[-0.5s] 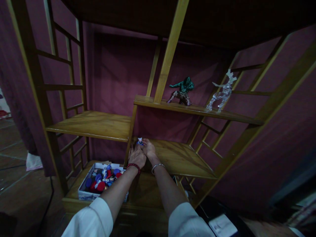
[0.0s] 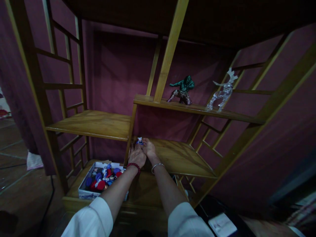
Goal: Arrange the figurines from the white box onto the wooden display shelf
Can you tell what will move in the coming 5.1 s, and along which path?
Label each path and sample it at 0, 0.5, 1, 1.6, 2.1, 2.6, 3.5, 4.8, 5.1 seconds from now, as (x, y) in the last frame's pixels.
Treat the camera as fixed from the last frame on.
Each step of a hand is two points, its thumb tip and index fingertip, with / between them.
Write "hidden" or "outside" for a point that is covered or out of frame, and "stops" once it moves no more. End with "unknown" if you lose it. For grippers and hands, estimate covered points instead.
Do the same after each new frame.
left hand: (141, 152)/(141, 145) (141, 152)/(142, 145) (141, 152)/(141, 143) (140, 152)/(141, 143) (141, 152)/(140, 144) (139, 154)/(142, 151) (140, 167)/(144, 162) (135, 184)/(141, 168) (128, 207)/(132, 183)

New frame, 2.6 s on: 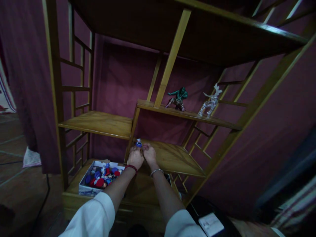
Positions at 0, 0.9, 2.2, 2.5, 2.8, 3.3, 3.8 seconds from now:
left hand: (139, 153)/(141, 150) (139, 164)/(143, 159) (134, 179)/(140, 165) (128, 198)/(132, 177) (115, 219)/(119, 194) (106, 203)/(109, 196) (106, 192)/(108, 192)
right hand: (144, 148)/(143, 146) (143, 157)/(139, 155) (139, 165)/(136, 162) (133, 181)/(127, 176) (120, 196)/(114, 195) (114, 194)/(109, 197) (112, 185)/(108, 186)

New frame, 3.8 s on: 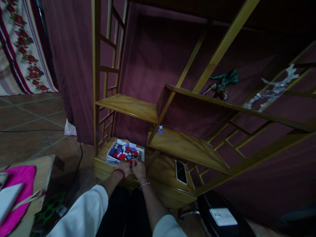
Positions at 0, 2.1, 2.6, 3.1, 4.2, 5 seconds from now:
left hand: (130, 166)/(130, 167) (123, 155)/(123, 154) (124, 155)/(123, 154) (124, 155)/(123, 152) (125, 154)/(125, 153) (132, 160)/(132, 161)

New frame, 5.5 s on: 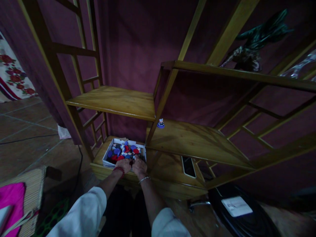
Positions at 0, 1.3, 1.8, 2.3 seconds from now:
left hand: (131, 163)/(133, 162) (123, 156)/(123, 151) (121, 155)/(120, 154) (121, 155)/(120, 154)

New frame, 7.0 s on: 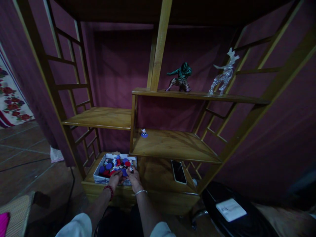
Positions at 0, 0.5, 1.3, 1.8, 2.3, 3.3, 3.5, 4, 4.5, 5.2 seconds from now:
small black-and-white figurine on purple base: (128, 171) (127, 172) (126, 171) (123, 174) (123, 175) (124, 176) (125, 177) (125, 177) stops
left hand: (124, 172)/(124, 171) (125, 173)/(124, 169) (123, 173)/(124, 167) (119, 176)/(120, 170) (119, 177)/(120, 170) (120, 177)/(121, 173) (120, 177)/(121, 175) (120, 176)/(121, 179) (120, 175)/(124, 180) (119, 176)/(125, 184)
right hand: (125, 169)/(127, 169) (126, 169)/(128, 169) (125, 170)/(125, 170) (124, 172)/(124, 169) (124, 174)/(126, 169) (126, 175)/(127, 171) (126, 176)/(127, 172) (126, 177)/(128, 171) (126, 178)/(127, 171) (125, 180)/(125, 173)

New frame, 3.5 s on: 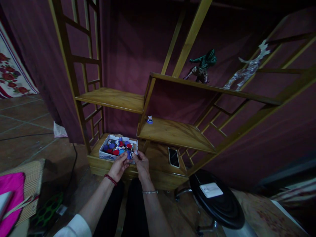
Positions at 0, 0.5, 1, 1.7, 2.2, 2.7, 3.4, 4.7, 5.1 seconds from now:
left hand: (128, 154)/(128, 153) (128, 153)/(128, 156) (127, 153)/(130, 157) stops

